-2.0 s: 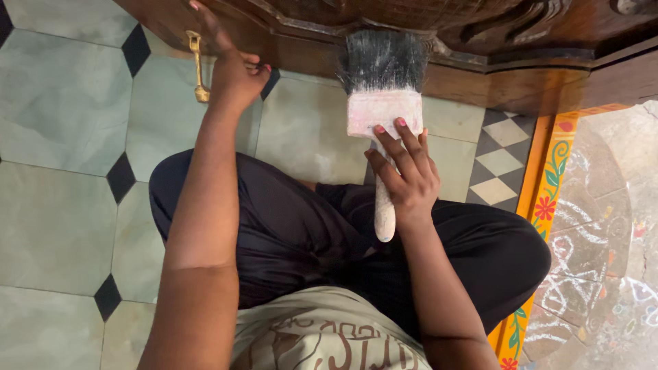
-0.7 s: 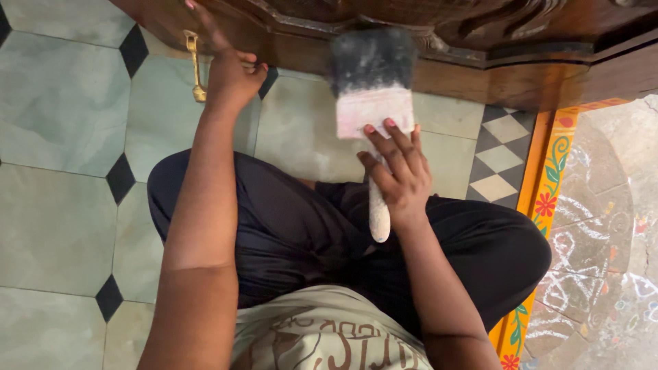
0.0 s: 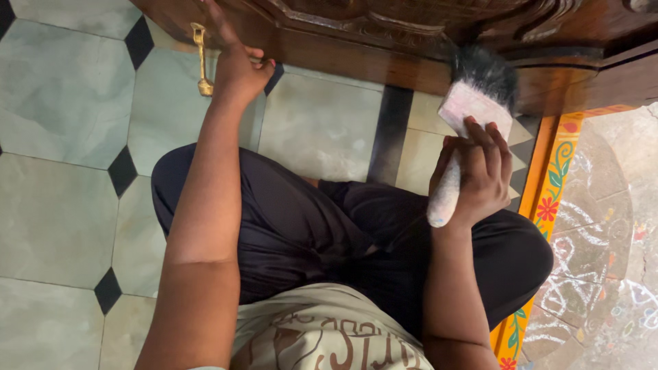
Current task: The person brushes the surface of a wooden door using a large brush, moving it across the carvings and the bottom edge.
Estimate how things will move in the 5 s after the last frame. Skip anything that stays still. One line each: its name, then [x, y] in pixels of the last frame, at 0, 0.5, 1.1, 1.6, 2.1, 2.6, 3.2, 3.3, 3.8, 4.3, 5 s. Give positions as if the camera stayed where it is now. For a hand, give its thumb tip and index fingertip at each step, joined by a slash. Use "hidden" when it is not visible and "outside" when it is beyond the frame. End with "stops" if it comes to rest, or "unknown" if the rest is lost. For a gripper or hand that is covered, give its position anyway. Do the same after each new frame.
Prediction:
large paintbrush with white handle and black bristles: [474, 113] [353, 112] [476, 109] [458, 115] [484, 114] [501, 102] [490, 108] [482, 122] [493, 107] [489, 108] [483, 104]
left hand: [270, 62]/[242, 35] [266, 63]/[216, 16] [268, 63]/[210, 10] [267, 65]/[209, 14] [267, 64]/[210, 12] [267, 62]/[211, 11] [267, 62]/[213, 10] [267, 62]/[209, 11] [268, 62]/[212, 15] [267, 63]/[211, 14] [266, 64]/[220, 16]
right hand: [452, 135]/[454, 143] [339, 146]/[338, 145] [450, 123]/[462, 128] [444, 130]/[464, 127] [471, 134]/[485, 142] [479, 127]/[498, 135] [479, 131]/[491, 136] [471, 140]/[487, 145] [466, 143]/[483, 148] [469, 136]/[487, 143] [466, 135]/[484, 139]

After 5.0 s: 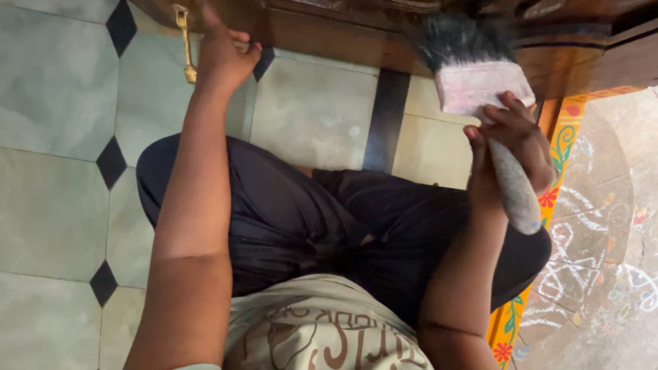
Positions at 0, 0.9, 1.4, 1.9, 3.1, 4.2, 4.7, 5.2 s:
large paintbrush with white handle and black bristles: [483, 88] [542, 97] [569, 98] [460, 92] [332, 98] [299, 74] [340, 104] [367, 134]
left hand: [255, 49]/outside [254, 49]/outside [255, 46]/outside [258, 44]/outside [337, 107]/[359, 87] [321, 110]/[328, 104] [354, 140]/[358, 130] [357, 138]/[371, 125]
right hand: [465, 122]/[484, 126] [512, 118]/[518, 125] [537, 122]/[537, 129] [440, 121]/[440, 131] [416, 134]/[433, 119] [520, 73]/[612, 33] [516, 84]/[599, 33] [514, 86]/[594, 43]

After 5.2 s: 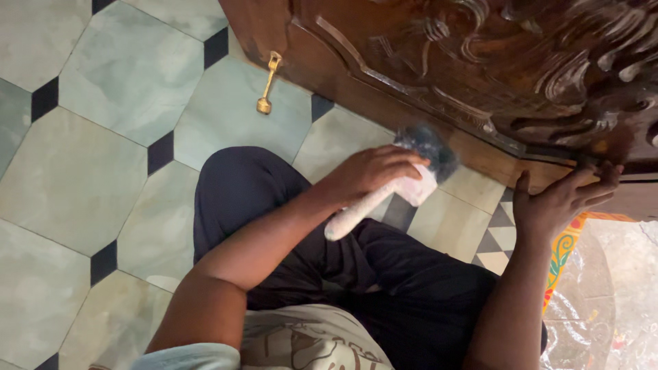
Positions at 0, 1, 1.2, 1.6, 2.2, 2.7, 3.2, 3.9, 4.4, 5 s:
large paintbrush with white handle and black bristles: [410, 179] [398, 141] [394, 140] [394, 150] [297, 94] [319, 90] [336, 93] [358, 105] [378, 116] [410, 145]
left hand: [400, 181]/[416, 173] [389, 148]/[405, 137] [388, 153]/[399, 138] [391, 159]/[402, 143] [311, 112]/[325, 106] [329, 109]/[340, 104] [342, 109]/[356, 107] [362, 121]/[374, 118] [393, 132]/[396, 121] [395, 161]/[420, 133]
right hand: [526, 184]/[594, 170] [522, 183]/[590, 168] [522, 182]/[586, 165] [521, 183]/[575, 164] [525, 187]/[583, 166] [524, 188]/[590, 171] [524, 187]/[591, 169] [523, 186]/[577, 167] [513, 183]/[573, 168] [384, 187]/[392, 175]

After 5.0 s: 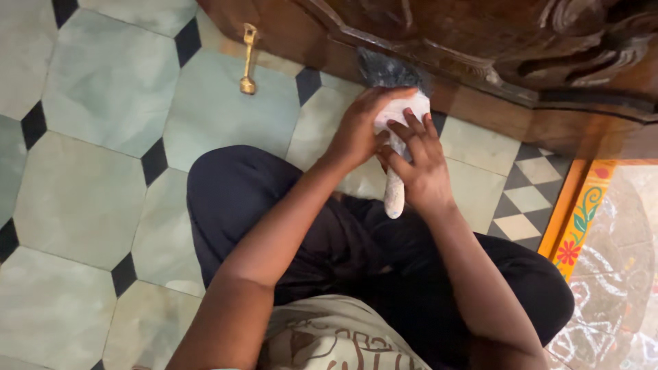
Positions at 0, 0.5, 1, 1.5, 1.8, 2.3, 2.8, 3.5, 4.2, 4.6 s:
large paintbrush with white handle and black bristles: [401, 111] [428, 118] [466, 131] [510, 162] [436, 154] [488, 147] [562, 200] [623, 189] [542, 173] [641, 196]
left hand: [389, 132]/[410, 96] [362, 122]/[348, 59] [353, 107]/[364, 54] [350, 105]/[363, 55] [356, 107]/[366, 53] [355, 112]/[367, 56] [352, 115]/[365, 55] [355, 119]/[364, 57] [353, 119]/[362, 58] [352, 121]/[359, 58]
right hand: [380, 161]/[386, 147] [413, 161]/[414, 152] [447, 170]/[450, 162] [475, 183]/[486, 179] [416, 196]/[420, 188] [456, 188]/[457, 180] [557, 199]/[571, 200] outside/[656, 239] [589, 190]/[578, 196] outside

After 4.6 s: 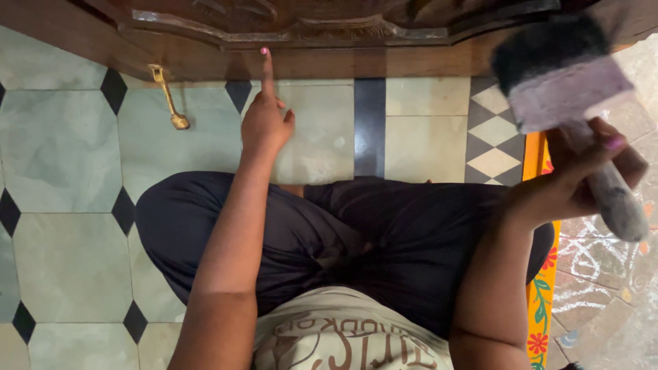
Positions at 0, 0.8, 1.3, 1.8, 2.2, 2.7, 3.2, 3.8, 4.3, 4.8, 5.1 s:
large paintbrush with white handle and black bristles: [569, 95] [465, 97] [439, 107] [438, 102] [441, 97] [444, 96] [448, 95] [455, 97] [455, 103] [454, 93] [459, 95]
right hand: [616, 149]/[608, 143] [448, 127]/[451, 135] [422, 134]/[427, 135] [422, 126]/[426, 130] [438, 122]/[441, 137] [444, 120]/[448, 123] [454, 112]/[456, 120] [455, 116]/[458, 111] [453, 113]/[461, 117] stops

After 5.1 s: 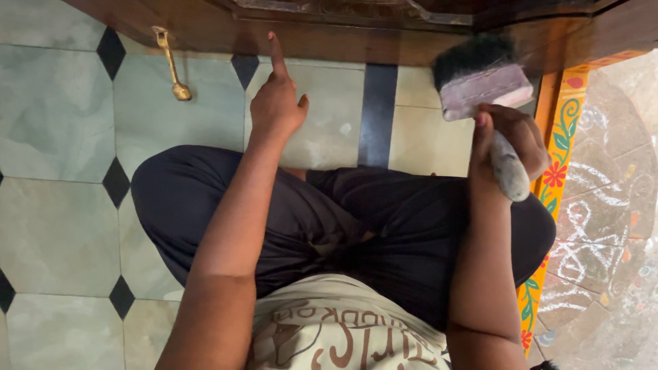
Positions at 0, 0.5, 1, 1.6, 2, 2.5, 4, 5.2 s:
large paintbrush with white handle and black bristles: [485, 91] [488, 93] [553, 85] [481, 83] [498, 97] [587, 96] [570, 92] outside
left hand: [304, 99]/[266, 35] [302, 97]/[271, 33] [303, 97]/[272, 31] [303, 96]/[275, 30] [304, 97]/[272, 35] [305, 99]/[274, 37] [303, 95]/[267, 29] [299, 96]/[258, 24]
right hand: [479, 107]/[484, 113] [486, 113]/[485, 124] [554, 117]/[549, 113] [447, 115]/[459, 124] [475, 114]/[482, 131] [564, 110]/[553, 123] [557, 106]/[547, 121] outside

